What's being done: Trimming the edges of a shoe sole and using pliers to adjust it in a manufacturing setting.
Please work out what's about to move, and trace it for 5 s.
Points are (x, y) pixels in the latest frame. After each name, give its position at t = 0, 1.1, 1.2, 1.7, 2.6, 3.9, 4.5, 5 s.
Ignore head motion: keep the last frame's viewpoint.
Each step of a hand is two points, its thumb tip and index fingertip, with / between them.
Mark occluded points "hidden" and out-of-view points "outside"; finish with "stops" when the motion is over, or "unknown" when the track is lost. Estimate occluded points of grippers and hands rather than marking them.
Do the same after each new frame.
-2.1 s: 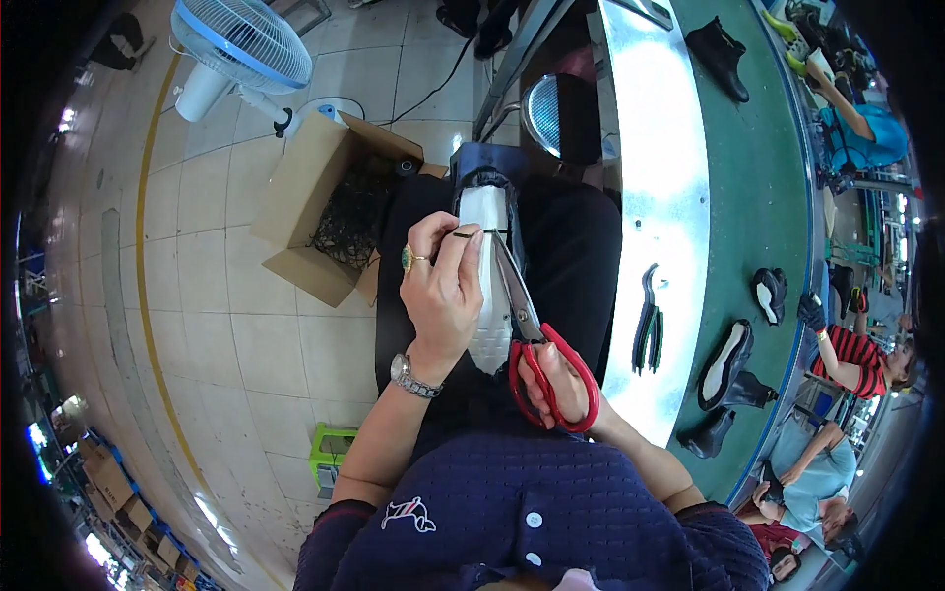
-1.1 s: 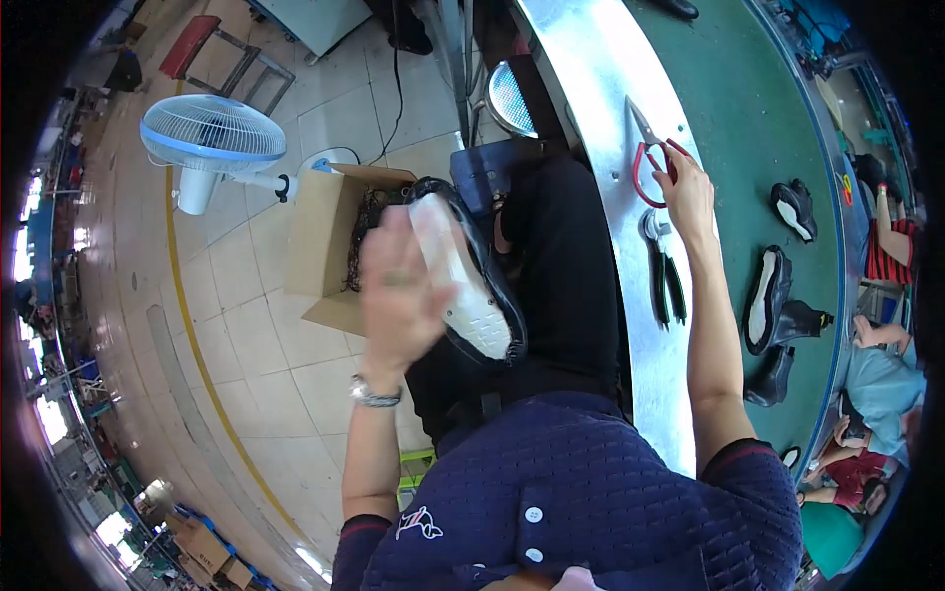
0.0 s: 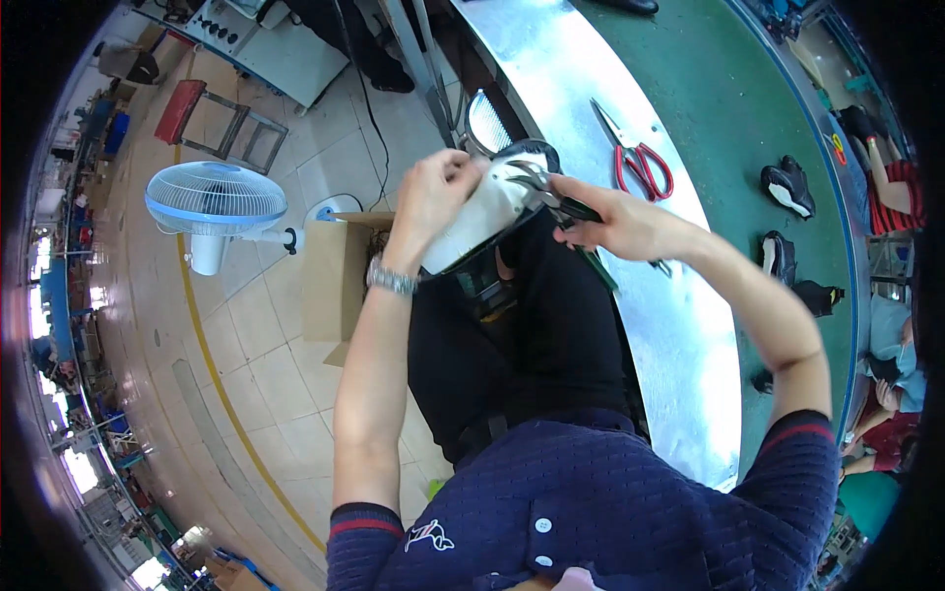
green-handled lasting pliers: (564, 207) (548, 166) (539, 177) (554, 141) (520, 192) (493, 206) (482, 214) (463, 216)
black ankle boot with white insole: (487, 211) (487, 225) (490, 220) (490, 220) (504, 222) (506, 216) (500, 217) (491, 223)
left hand: (489, 178)/(462, 161) (521, 244)/(501, 195) (522, 245)/(502, 196) (524, 240)/(501, 192) (527, 236)/(507, 200) (486, 253)/(473, 208) (482, 253)/(473, 217) (472, 267)/(437, 219)
right hand: (568, 230)/(551, 186) (577, 206)/(549, 159) (557, 189)/(544, 141) (558, 183)/(552, 129) (557, 216)/(537, 160) (548, 222)/(517, 165) (533, 231)/(501, 169) (512, 250)/(480, 188)

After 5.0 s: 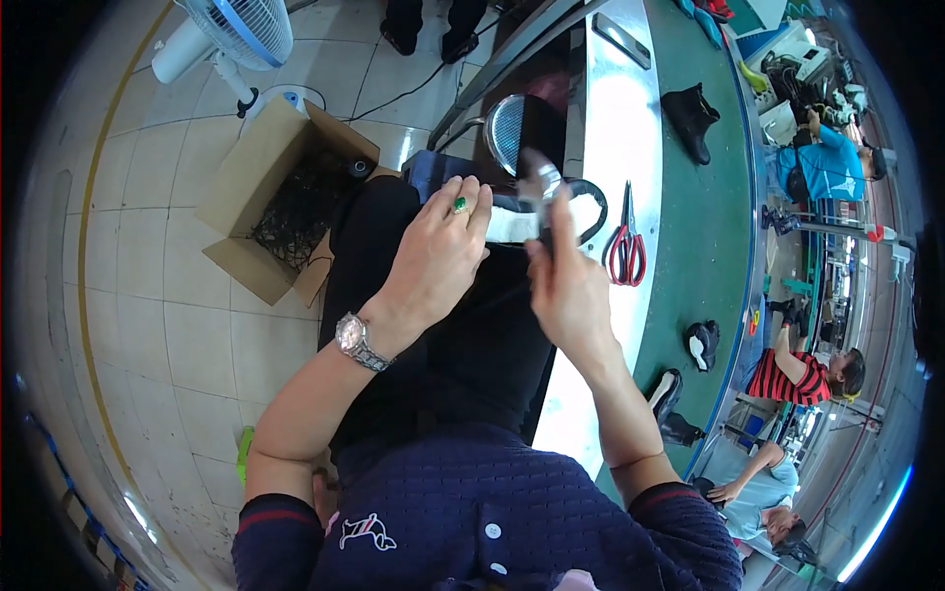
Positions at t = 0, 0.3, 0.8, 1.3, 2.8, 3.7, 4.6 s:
green-handled lasting pliers: (543, 204) (535, 208) (541, 303) (485, 297) (468, 214) (459, 274) (479, 347)
black ankle boot with white insole: (514, 219) (511, 222) (454, 285) (433, 283) (446, 293) (451, 284) (453, 283)
left hand: (474, 246)/(484, 184) (472, 251)/(488, 182) (462, 322)/(412, 226) (397, 295)/(396, 283) (441, 263)/(429, 217) (447, 302)/(428, 226) (435, 306)/(422, 251)
right hand: (530, 256)/(549, 187) (523, 258)/(544, 189) (536, 320)/(543, 266) (499, 327)/(477, 268) (492, 242)/(447, 182) (482, 297)/(439, 235) (517, 351)/(447, 328)

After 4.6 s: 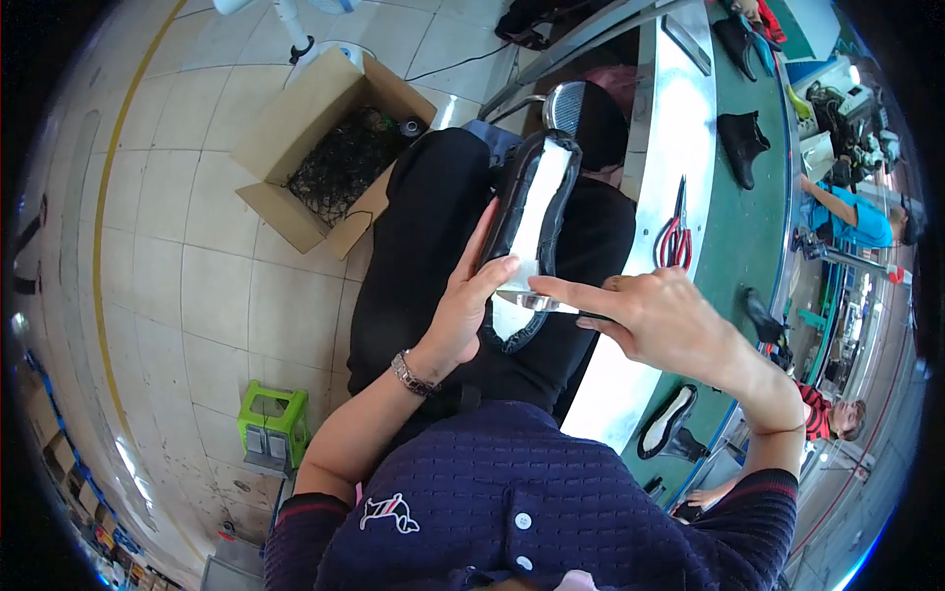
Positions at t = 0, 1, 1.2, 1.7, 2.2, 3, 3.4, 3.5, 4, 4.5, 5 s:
green-handled lasting pliers: (558, 306) (536, 289) (545, 302) (492, 359) (488, 311) (602, 237) (629, 325) (615, 341) (563, 396) (556, 379) (623, 356)
black ankle boot with white insole: (529, 241) (522, 237) (521, 236) (515, 231) (515, 223) (514, 236) (526, 244) (527, 251) (503, 322) (506, 322) (477, 302)
left hand: (513, 260)/(497, 205) (469, 257)/(489, 216) (470, 257)/(488, 217) (490, 276)/(478, 216) (509, 327)/(509, 293) (539, 239)/(506, 190) (548, 332)/(533, 187) (530, 349)/(531, 205) (529, 346)/(519, 263) (554, 315)/(528, 271) (505, 223)/(542, 275)
right hand: (591, 317)/(533, 280) (598, 311)/(530, 271) (590, 312)/(506, 302) (560, 333)/(469, 316) (546, 323)/(480, 287) (591, 274)/(609, 206) (636, 329)/(612, 320) (607, 354)/(603, 337) (556, 385)/(538, 407) (551, 386)/(566, 409) (616, 369)/(632, 351)

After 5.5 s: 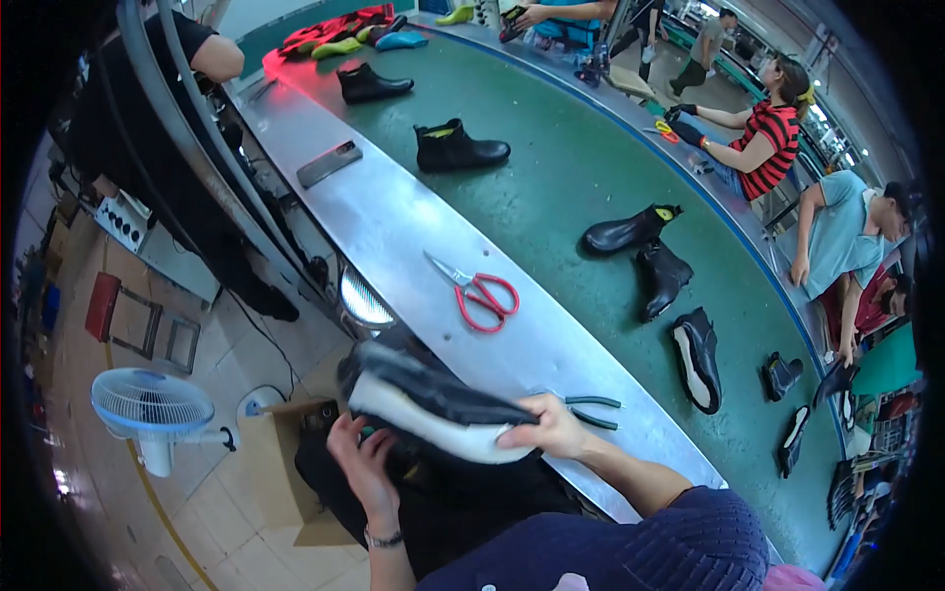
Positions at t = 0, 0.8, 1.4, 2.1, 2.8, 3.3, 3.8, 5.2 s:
green-handled lasting pliers: (576, 406) (576, 406) (576, 406) (576, 406) (576, 406) (558, 397) (465, 441) (316, 454)
black ankle boot with white insole: (436, 409) (551, 206) stops
black ankle boot with white insole: (458, 148) (458, 148) (470, 153) (456, 327) (384, 464) (359, 493) (383, 467) (389, 472)
black zip tie: hidden hidden hidden hidden hidden (317, 495) (346, 458) (353, 462)
left hand: (338, 443)/(342, 421) (340, 461)/(314, 459) (342, 453)/(313, 451) (435, 437)/(368, 369) (430, 514)/(346, 460) (331, 487)/(339, 476) (332, 469)/(340, 448) (335, 460)/(324, 436)
right hand: (498, 442)/(489, 427) (427, 170)/(441, 141) (405, 168)/(424, 156) (426, 235)/(450, 264) (516, 384)/(515, 355) (565, 410)/(565, 375) (486, 449)/(475, 415) (393, 448)/(350, 414)

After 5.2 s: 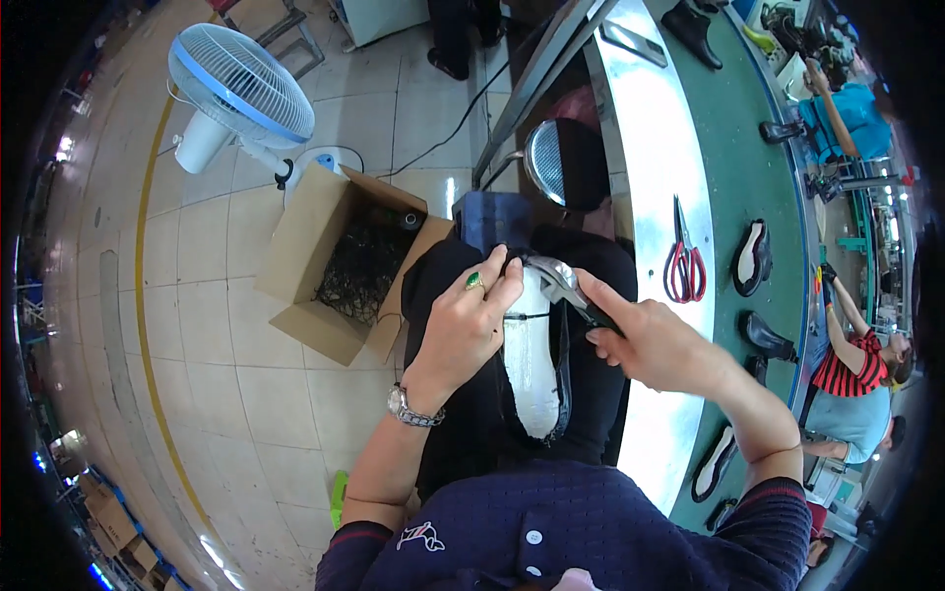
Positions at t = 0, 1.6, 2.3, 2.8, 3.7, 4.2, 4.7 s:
red-handled scissors: (682, 256) (682, 256) (685, 259) (609, 423) (648, 350) (688, 250) (685, 244)
green-handled lasting pliers: (576, 298) (660, 321) (675, 353) (675, 353) (675, 353) (675, 353) (684, 337)
black ankle boot with white insole: (532, 347) (521, 346) (513, 340) (526, 339) (527, 338) (554, 319) (577, 261)
black zip tie: (524, 316) (517, 311) (493, 307) (521, 303) (299, 266) hidden hidden
left hand: (493, 296)/(519, 266) (485, 282)/(519, 247) (494, 320)/(470, 273) (499, 300)/(499, 286) (273, 312)/(269, 282) (590, 344)/(600, 295) (609, 239)/(607, 224)
right hand: (601, 339)/(581, 271) (635, 348)/(658, 302) (681, 281)/(681, 277) (650, 453)/(572, 441) (623, 374)/(619, 369) (687, 285)/(699, 268) (636, 368)/(659, 340)

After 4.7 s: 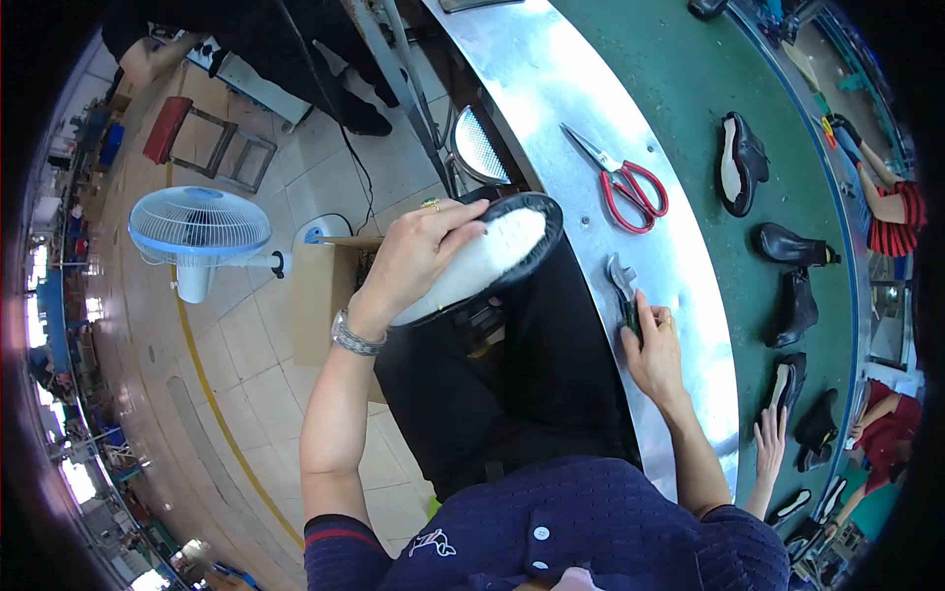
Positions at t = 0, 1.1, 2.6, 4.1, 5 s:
green-handled lasting pliers: (628, 295) (517, 282) (417, 246) (337, 296) (326, 305)
black ankle boot with white insole: (475, 263) (469, 269) (471, 255) (462, 243) (456, 250)
left hand: (482, 231)/(485, 213) (496, 300)/(468, 238) (500, 276)/(475, 233) (467, 276)/(451, 253) (442, 303)/(410, 259)
right hand: (626, 331)/(643, 291) (541, 301)/(532, 253) (530, 246)/(508, 182) (496, 258)/(454, 198) (472, 270)/(433, 213)

